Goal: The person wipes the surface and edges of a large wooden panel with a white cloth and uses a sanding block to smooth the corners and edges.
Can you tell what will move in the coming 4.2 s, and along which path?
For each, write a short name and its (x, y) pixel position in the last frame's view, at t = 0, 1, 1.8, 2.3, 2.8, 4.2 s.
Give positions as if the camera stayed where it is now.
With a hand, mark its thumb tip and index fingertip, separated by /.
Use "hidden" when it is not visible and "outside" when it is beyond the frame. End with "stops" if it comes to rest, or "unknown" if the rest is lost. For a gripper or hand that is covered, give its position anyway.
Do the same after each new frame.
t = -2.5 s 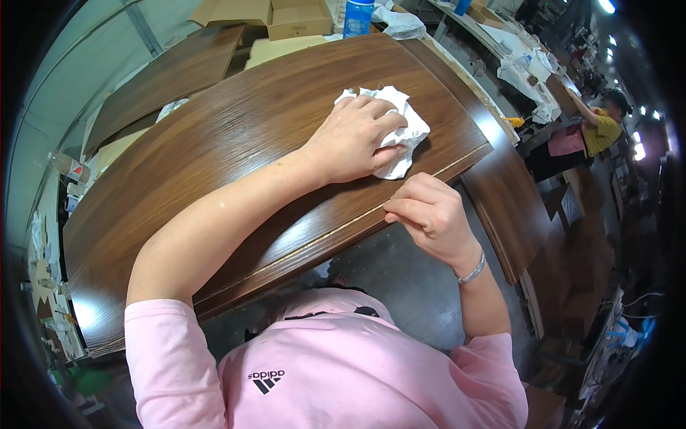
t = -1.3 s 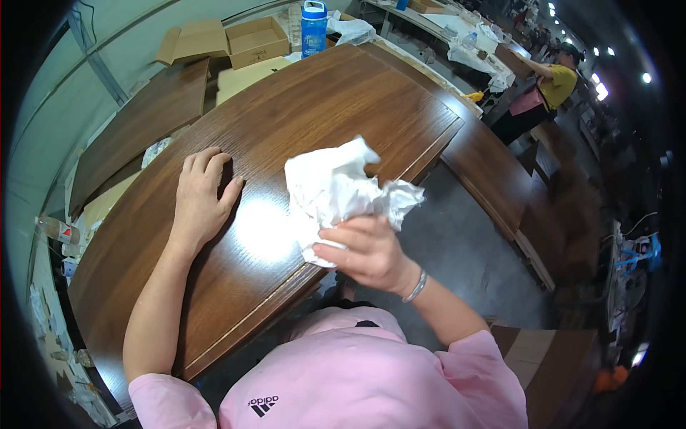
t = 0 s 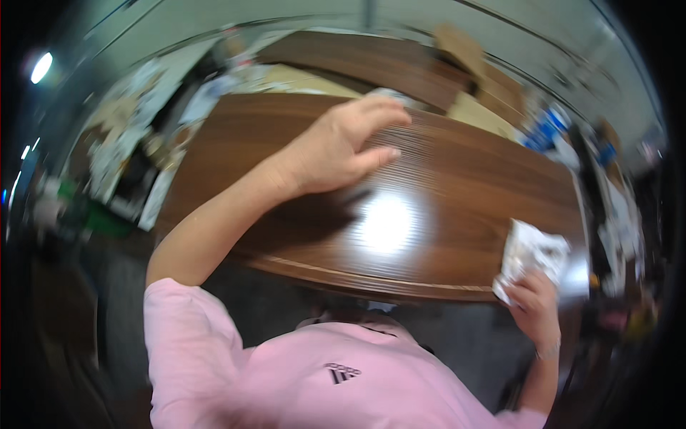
white cloth: (531, 257) (486, 178) (472, 200) (449, 187) hidden (465, 197)
wide grey sanding sponge: hidden (201, 184) (438, 290) (532, 289) (595, 289) (235, 255)
left hand: (384, 147)/(397, 116) (210, 196)/(198, 188) (457, 211)/(477, 174) (461, 196)/(469, 173) unknown
right hand: (512, 300)/(512, 293) (479, 220)/(474, 192) (398, 312)/(453, 283) (499, 296)/(543, 287) (590, 285)/(604, 285) (219, 271)/(226, 247)

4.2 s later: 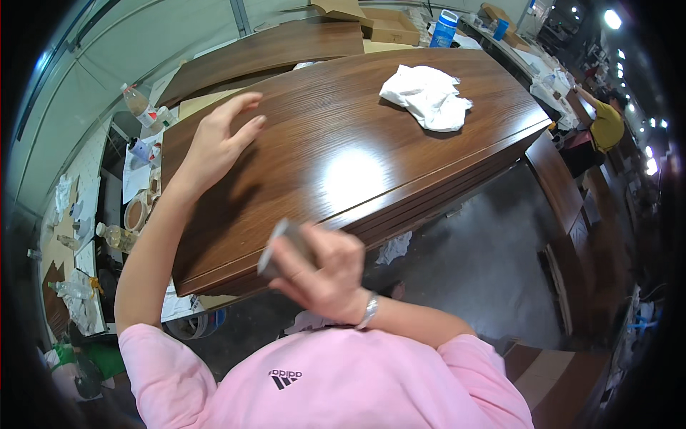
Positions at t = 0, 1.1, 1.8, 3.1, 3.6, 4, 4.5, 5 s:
small brown sanding block: hidden hidden (129, 240) (463, 179) (487, 169) (551, 131) (517, 147) (386, 209)
left hand: (258, 120)/(259, 96) (214, 253)/(193, 241) (134, 247)/(125, 238) (421, 116)/(424, 99) (417, 118)/(422, 101) (414, 118)/(419, 102) (418, 119)/(419, 101) (386, 99)/(388, 67)
right hand: (277, 281)/(278, 242) (373, 226)/(388, 175) (481, 176)/(497, 147) (458, 189)/(471, 168) (484, 174)/(492, 158) (547, 132)/(552, 130) (514, 150)/(519, 135) (392, 220)/(391, 188)

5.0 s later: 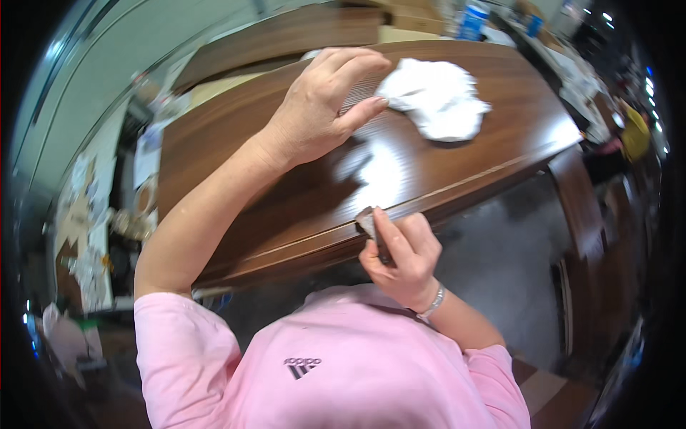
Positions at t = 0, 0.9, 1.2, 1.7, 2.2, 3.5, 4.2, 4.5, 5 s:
white cloth: (434, 99) (434, 99) (434, 99) (251, 219) (213, 243) (266, 223) (538, 128) (504, 111) (520, 138)
small brown sanding block: (372, 230) (143, 283) (163, 256) hidden hidden hidden hidden hidden hidden
left hand: (379, 103)/(383, 64) (163, 306)/(145, 278) (169, 264)/(161, 254) (151, 213)/(148, 202) (215, 163)/(217, 138) (219, 173)/(222, 146) (197, 168)/(203, 145) (496, 161)/(481, 91) (536, 167)/(541, 141)
right hand: (379, 241)/(378, 208) (145, 300)/(131, 274) (279, 144)/(274, 105) (263, 264)/(263, 240) (228, 282)/(232, 274) (280, 262)/(259, 233) (544, 150)/(546, 134) (537, 130)/(512, 104) (532, 104)/(535, 91)

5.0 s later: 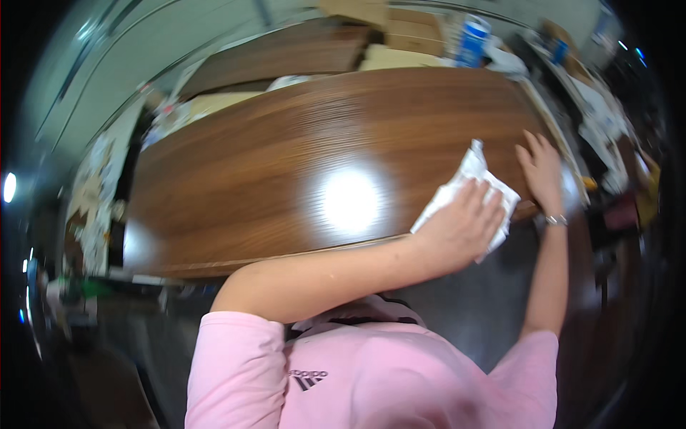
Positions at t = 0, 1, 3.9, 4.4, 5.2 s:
white cloth: (469, 198) (121, 286) hidden (594, 239) (518, 81)
left hand: (482, 240)/(499, 207) (122, 289)/(118, 277) (299, 216)/(291, 188) (314, 240)/(329, 209) (482, 223)/(488, 179)
right hand: (521, 150)/(530, 133) (542, 146)/(545, 132) (552, 155)/(550, 144) (593, 238)/(599, 230) (502, 89)/(504, 87)

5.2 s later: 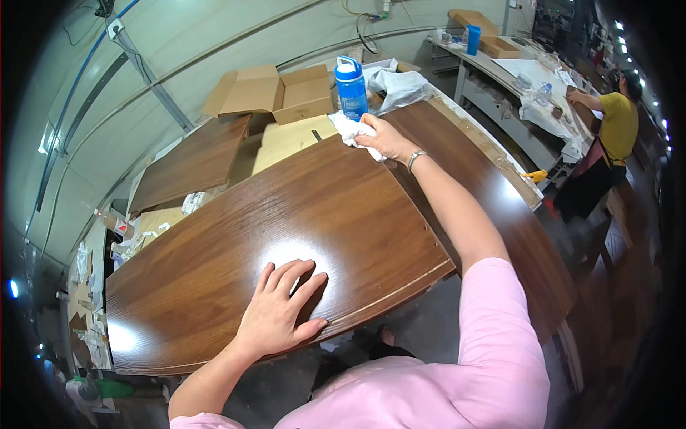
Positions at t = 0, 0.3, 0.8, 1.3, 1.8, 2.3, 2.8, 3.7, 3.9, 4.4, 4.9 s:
white cloth: (356, 131) (376, 172) (356, 145) (384, 174) (453, 260) (418, 224) (419, 214) (409, 215) stops
left hand: (322, 323)/(320, 278) (319, 332)/(314, 287) (315, 325)/(313, 284) (315, 325)/(311, 284) (314, 319)/(313, 278) (318, 311)/(318, 274) (347, 291)/(363, 285) (352, 282)/(371, 281) (351, 282)/(369, 283) (345, 287)/(377, 291) (343, 282)/(370, 284)
right hand: (354, 143)/(359, 136) (380, 185)/(385, 175) (355, 153)/(362, 146) (383, 186)/(394, 178) (460, 277)/(469, 263) (409, 251)/(416, 238) (415, 219)/(427, 208) (409, 223)/(423, 217) stops

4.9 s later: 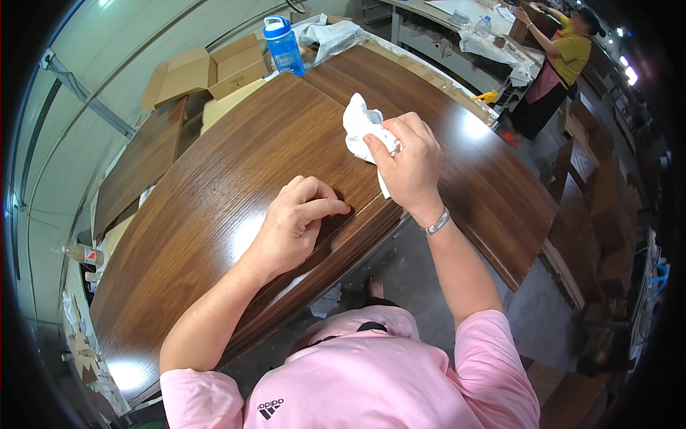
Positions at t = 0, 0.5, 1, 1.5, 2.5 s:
white cloth: (366, 131) (365, 131) (366, 130) (417, 117) (232, 382)
left hand: (311, 218)/(341, 212) (310, 218)/(339, 211) (304, 214)/(331, 207) (292, 179)/(301, 166) (201, 379)/(214, 375)
right hand: (368, 140)/(380, 132) (366, 140)/(380, 131) (367, 140)/(380, 130) (421, 148)/(426, 146) (289, 73)/(305, 63)

